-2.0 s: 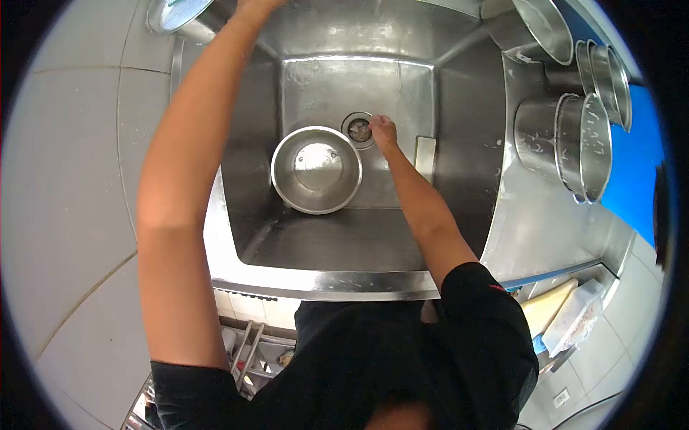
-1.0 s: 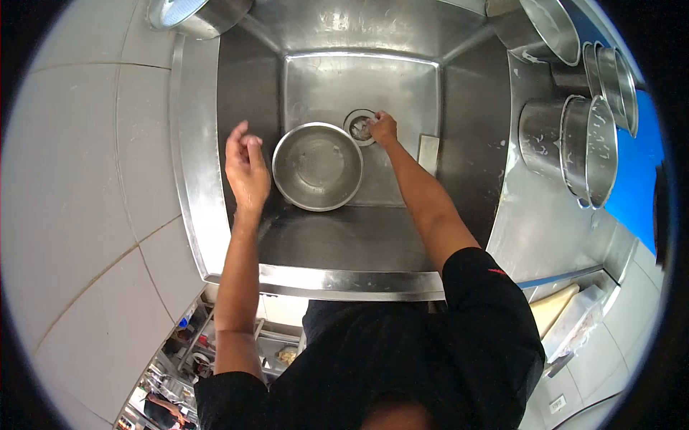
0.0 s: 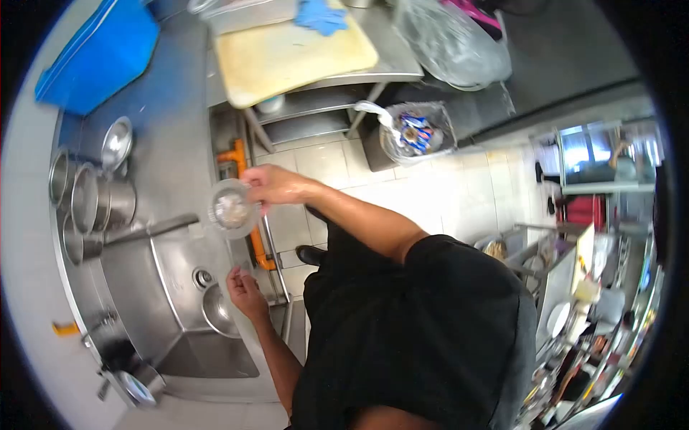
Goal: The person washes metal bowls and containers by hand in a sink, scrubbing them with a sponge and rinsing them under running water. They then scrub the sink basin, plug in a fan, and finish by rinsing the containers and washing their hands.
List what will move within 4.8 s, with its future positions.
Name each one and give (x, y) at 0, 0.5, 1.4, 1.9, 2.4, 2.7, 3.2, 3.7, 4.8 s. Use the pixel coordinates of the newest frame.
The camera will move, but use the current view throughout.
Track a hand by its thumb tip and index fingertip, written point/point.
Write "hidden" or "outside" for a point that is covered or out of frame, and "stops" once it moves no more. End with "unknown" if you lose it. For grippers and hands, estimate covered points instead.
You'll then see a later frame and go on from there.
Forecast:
round metal drain strainer: (231, 209) (471, 107) (445, 120) (350, 177) (175, 285) (189, 271) (202, 279) stops
left hand: (244, 274)/(240, 267) (356, 210)/(354, 205) (381, 226)/(377, 222) (329, 254)/(329, 250) (279, 368)/(272, 362) (276, 386)/(274, 382) (231, 382)/(226, 380) unknown
right hand: (249, 198)/(246, 194) (483, 108)/(486, 117) (455, 125)/(456, 127) (357, 164)/(364, 167) (171, 283)/(176, 280) (188, 273)/(190, 273) (173, 284)/(173, 286) unknown

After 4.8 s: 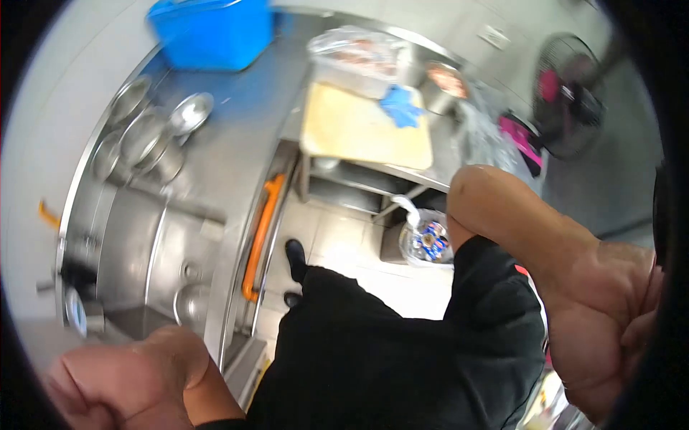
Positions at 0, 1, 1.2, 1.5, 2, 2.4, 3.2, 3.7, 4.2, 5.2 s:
black fan plug with cord: hidden hidden hidden hidden (517, 76) (506, 46) (501, 39) (497, 37) (494, 37) (486, 37)

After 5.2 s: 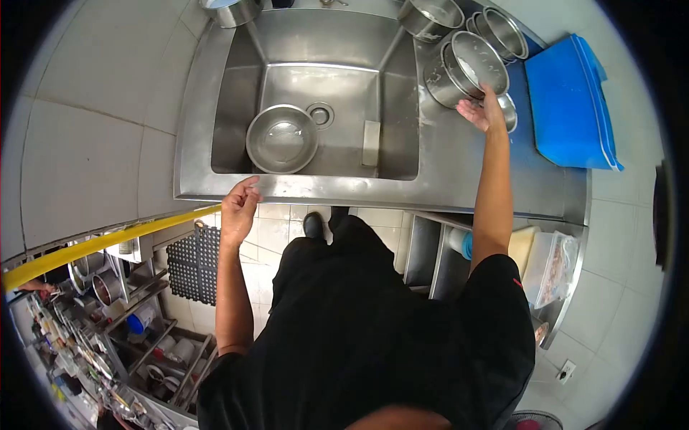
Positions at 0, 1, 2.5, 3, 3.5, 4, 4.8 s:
large steel mixing bowl: (282, 139) (282, 139) (290, 112) (331, 43) (335, 53) (293, 70) (364, 27)
nested pair of steel containers: (466, 71) (332, 85) (338, 76) stops
left hand: (257, 193)/(258, 181) (243, 144)/(251, 126) (263, 94)/(264, 89) (331, 14)/(334, 11) (294, 54)/(294, 48) (270, 101)/(265, 99) (327, 26)/(314, 30)
right hand: (484, 82)/(473, 95) (345, 91)/(342, 99) (309, 54)/(305, 52) (347, 0)/(337, 9) (364, 38)/(373, 32) (314, 32)/(312, 31) (410, 29)/(408, 23)

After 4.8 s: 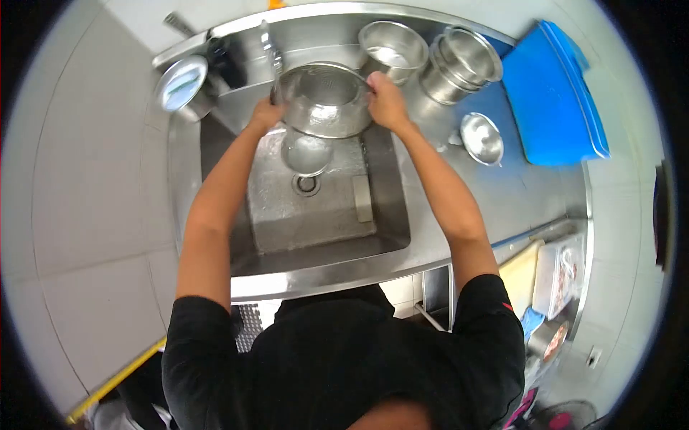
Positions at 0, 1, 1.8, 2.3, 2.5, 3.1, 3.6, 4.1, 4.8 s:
large steel mixing bowl: (324, 100) (309, 152) (290, 131) (364, 115) (392, 101) hidden (634, 95) (627, 116) (627, 116)
single steel container: (392, 52) (392, 52) (392, 52) (392, 52) (392, 52) (392, 52) (392, 52) (392, 52) (309, 115)
left hand: (287, 103)/(276, 107) (252, 159)/(251, 154) (245, 136)/(242, 137) (288, 90)/(292, 85) (288, 94)/(287, 91) (282, 109)/(282, 108) (287, 107)/(287, 106) (293, 132)/(297, 128) (292, 116)/(286, 117)
right hand: (371, 92)/(368, 85) (336, 117)/(339, 116) (304, 104)/(303, 96) (371, 111)/(368, 104) (394, 120)/(394, 115) (636, 110)/(640, 109) (630, 115)/(625, 106) (404, 76)/(407, 66) (309, 114)/(314, 108)

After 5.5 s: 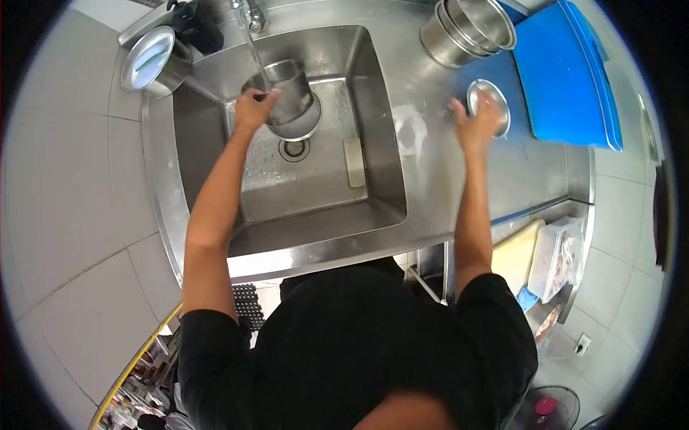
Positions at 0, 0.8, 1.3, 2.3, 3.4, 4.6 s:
single steel container: (279, 91) (285, 107) (290, 110) stops
small steel bowl: (489, 107) (282, 61) (271, 80) (279, 81) (268, 90) (519, 144)
left hand: (278, 93)/(261, 96) (286, 123)/(271, 119) (244, 70)/(240, 64) (252, 74)/(259, 82) (245, 97)/(243, 98) (432, 188)/(427, 181)
right hand: (458, 101)/(478, 90) (286, 51)/(291, 48) (244, 63)/(260, 62) (264, 87)/(264, 71) (288, 73)/(289, 60) (539, 167)/(539, 159)

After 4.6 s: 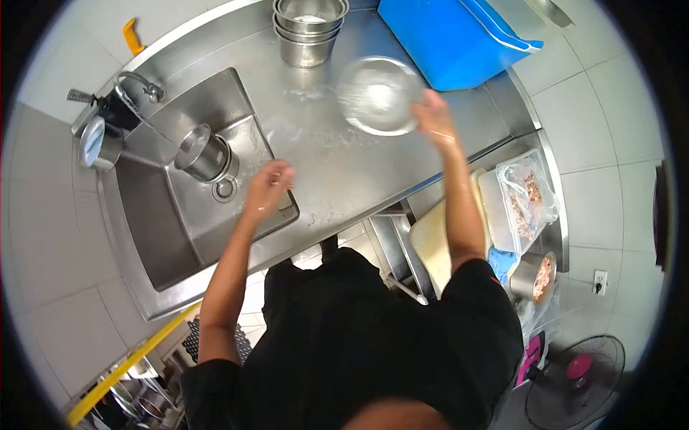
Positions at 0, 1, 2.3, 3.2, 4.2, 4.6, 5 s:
small steel bowl: (381, 96) (407, 95) (390, 108) stops
whitish rectangular block: (274, 187) (274, 187) (282, 185) (261, 200) (165, 150) (166, 150) (178, 77)
left hand: (290, 173)/(289, 170) (380, 117)/(359, 96) (176, 229)/(173, 225) (193, 233)/(191, 223) (182, 260)/(180, 252) (193, 244)/(191, 233) (187, 248)/(185, 238)
right hand: (414, 105)/(415, 99) (433, 101)/(435, 99) (267, 183)/(278, 167) (254, 211)/(254, 190) (156, 149)/(156, 139) (155, 140)/(157, 129) (165, 76)/(167, 70)

